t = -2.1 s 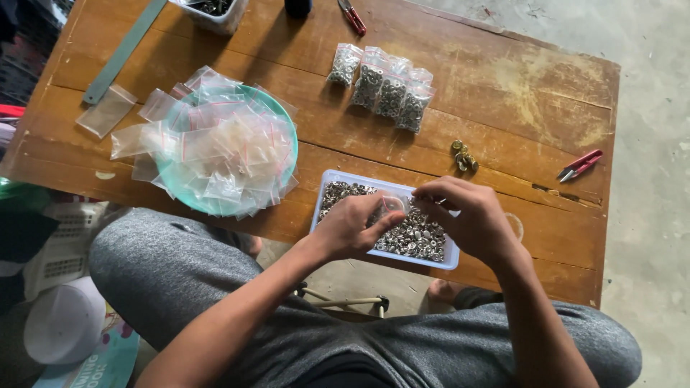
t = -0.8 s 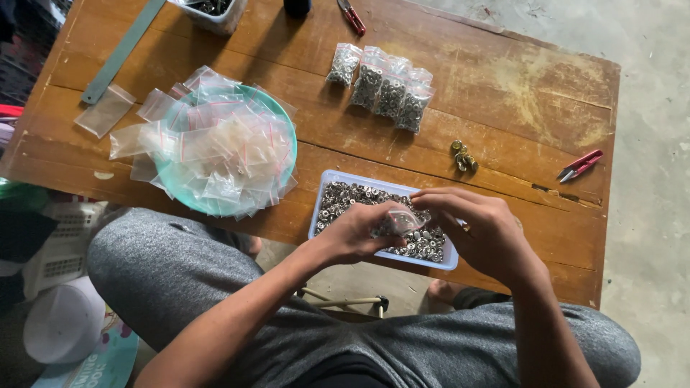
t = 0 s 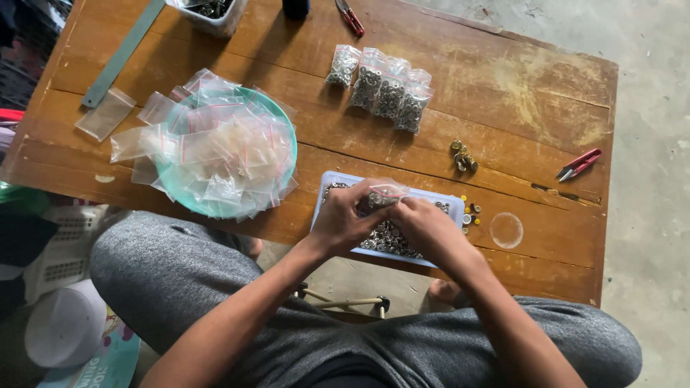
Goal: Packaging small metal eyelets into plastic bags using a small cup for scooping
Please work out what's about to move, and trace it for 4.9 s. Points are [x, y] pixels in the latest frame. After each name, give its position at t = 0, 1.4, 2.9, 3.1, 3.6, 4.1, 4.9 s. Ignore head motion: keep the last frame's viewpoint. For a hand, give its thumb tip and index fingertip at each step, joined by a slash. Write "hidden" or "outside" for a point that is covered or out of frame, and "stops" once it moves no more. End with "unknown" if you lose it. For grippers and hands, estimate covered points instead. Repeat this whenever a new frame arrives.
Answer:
small zip bag full of metal eyelets: [382, 197] [391, 220] [378, 201] [382, 206] [393, 218] [394, 219] [377, 199]
left hand: [401, 210]/[396, 185] [407, 233]/[399, 215] [404, 215]/[399, 191] [398, 218]/[390, 195] [403, 229]/[401, 208] [407, 231]/[403, 212] [394, 205]/[396, 187]
right hand: [395, 221]/[391, 212] [415, 212]/[402, 210] [412, 228]/[406, 225] [417, 226]/[407, 217] [418, 218]/[403, 209] [419, 216]/[404, 208] [426, 237]/[415, 218]

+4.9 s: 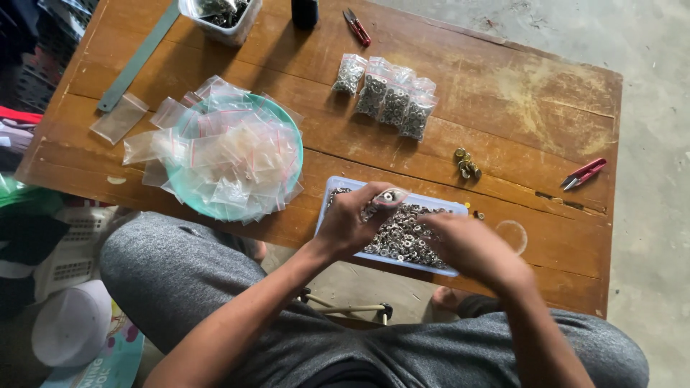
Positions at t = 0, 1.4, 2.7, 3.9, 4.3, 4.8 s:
small zip bag full of metal eyelets: [382, 202] [389, 211] [400, 226] [393, 223] [386, 205] [353, 96]
left hand: [399, 208]/[401, 190] [402, 221]/[408, 204] [411, 241]/[414, 219] [406, 218]/[411, 213] [391, 191]/[402, 180] [301, 132]/[297, 105]
right hand: [430, 241]/[419, 222] [421, 235]/[414, 234] [429, 229]/[417, 218] [411, 224]/[413, 218] [410, 197]/[405, 193] [363, 83]/[359, 74]

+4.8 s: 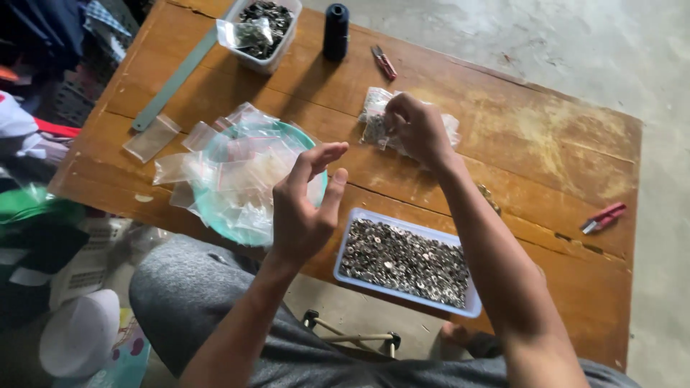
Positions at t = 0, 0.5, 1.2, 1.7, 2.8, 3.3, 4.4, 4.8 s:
small zip bag full of metal eyelets: [376, 127] [364, 117] stops
small clear zip bag: hidden hidden hidden hidden [412, 227] [425, 249] [419, 262] [419, 272]
left hand: [342, 170]/[341, 145] [279, 129]/[277, 124] [267, 163]/[265, 150] [264, 167]/[265, 169] [401, 206]/[398, 192] [422, 268]/[427, 261] [428, 277]/[435, 244] [432, 290]/[438, 258]
right hand: [389, 117]/[386, 108] [390, 121]/[383, 112] [439, 253]/[433, 237] [442, 263]/[433, 250] [437, 244]/[434, 246] [426, 257]/[423, 261] [423, 261]/[424, 254] [419, 264]/[420, 256]

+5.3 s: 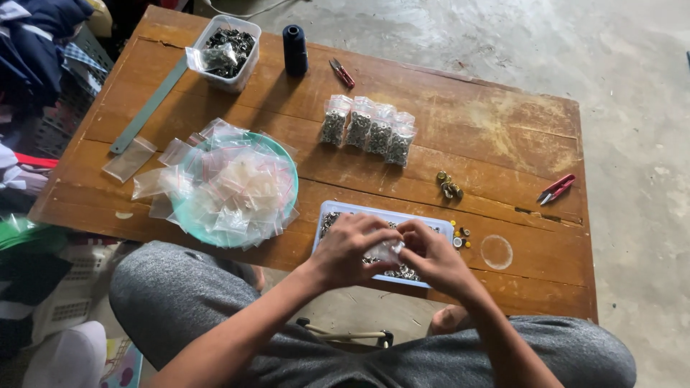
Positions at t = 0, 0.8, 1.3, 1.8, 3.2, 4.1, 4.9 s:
small clear zip bag: [386, 251] [377, 241] [376, 242] [377, 243] [374, 231] [376, 240] [379, 241]
left hand: [396, 268]/[401, 236] [381, 257]/[387, 224] [380, 258]/[384, 225] [382, 260]/[386, 228] [389, 247]/[386, 209] [383, 259]/[381, 226] [386, 258]/[385, 230]
right hand: [395, 253]/[390, 236] [402, 247]/[392, 239] [402, 247]/[392, 233] [400, 244]/[396, 230] [393, 268]/[388, 243] [403, 236]/[400, 229] [401, 242]/[395, 229]

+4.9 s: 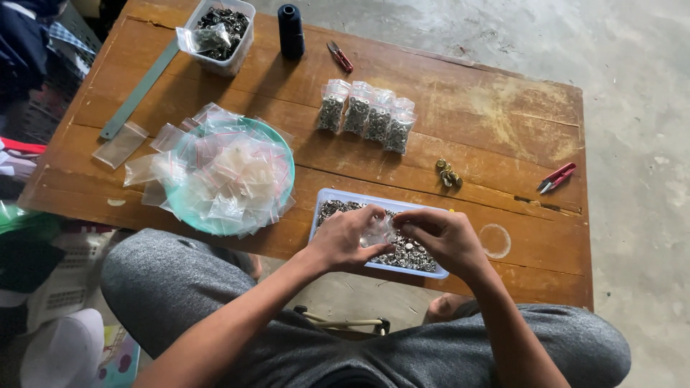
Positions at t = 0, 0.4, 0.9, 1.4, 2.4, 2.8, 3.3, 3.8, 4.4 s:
small clear zip bag: [377, 231] [375, 226] [376, 230] [377, 234] [375, 229] [389, 229] [393, 232] stops
left hand: [384, 248]/[383, 219] [385, 240]/[382, 213] [386, 244]/[385, 215] [383, 250]/[383, 224] [386, 245]/[378, 214] [385, 249]/[393, 217] [391, 254]/[394, 245] [387, 259]/[396, 248] [389, 261]/[388, 248]
right hand: [399, 231]/[393, 219] [397, 236]/[391, 231] [387, 244]/[396, 240] [406, 229]/[400, 217] [406, 227]/[398, 218] [409, 227]/[402, 223] [407, 227]/[401, 224] [410, 230]/[402, 227] [404, 235]/[403, 234]

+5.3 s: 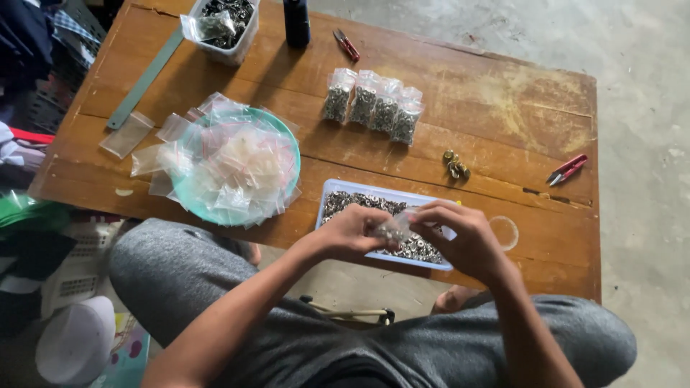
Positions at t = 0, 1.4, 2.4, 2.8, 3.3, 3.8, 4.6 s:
small clear zip bag: [396, 228] [381, 213] [379, 213] [381, 206] [379, 214] [377, 212] [366, 186]
left hand: [397, 248]/[398, 241] [403, 236]/[395, 196] [386, 219]/[386, 206] [390, 236]/[390, 191] [393, 233]/[398, 195] [393, 229]/[398, 196] [382, 202]/[386, 169]
right hand: [413, 227]/[411, 224] [404, 231]/[391, 214] [401, 219]/[383, 207] [400, 222]/[394, 221] [399, 225]/[387, 224] [412, 221]/[389, 214] [345, 225]/[346, 217]

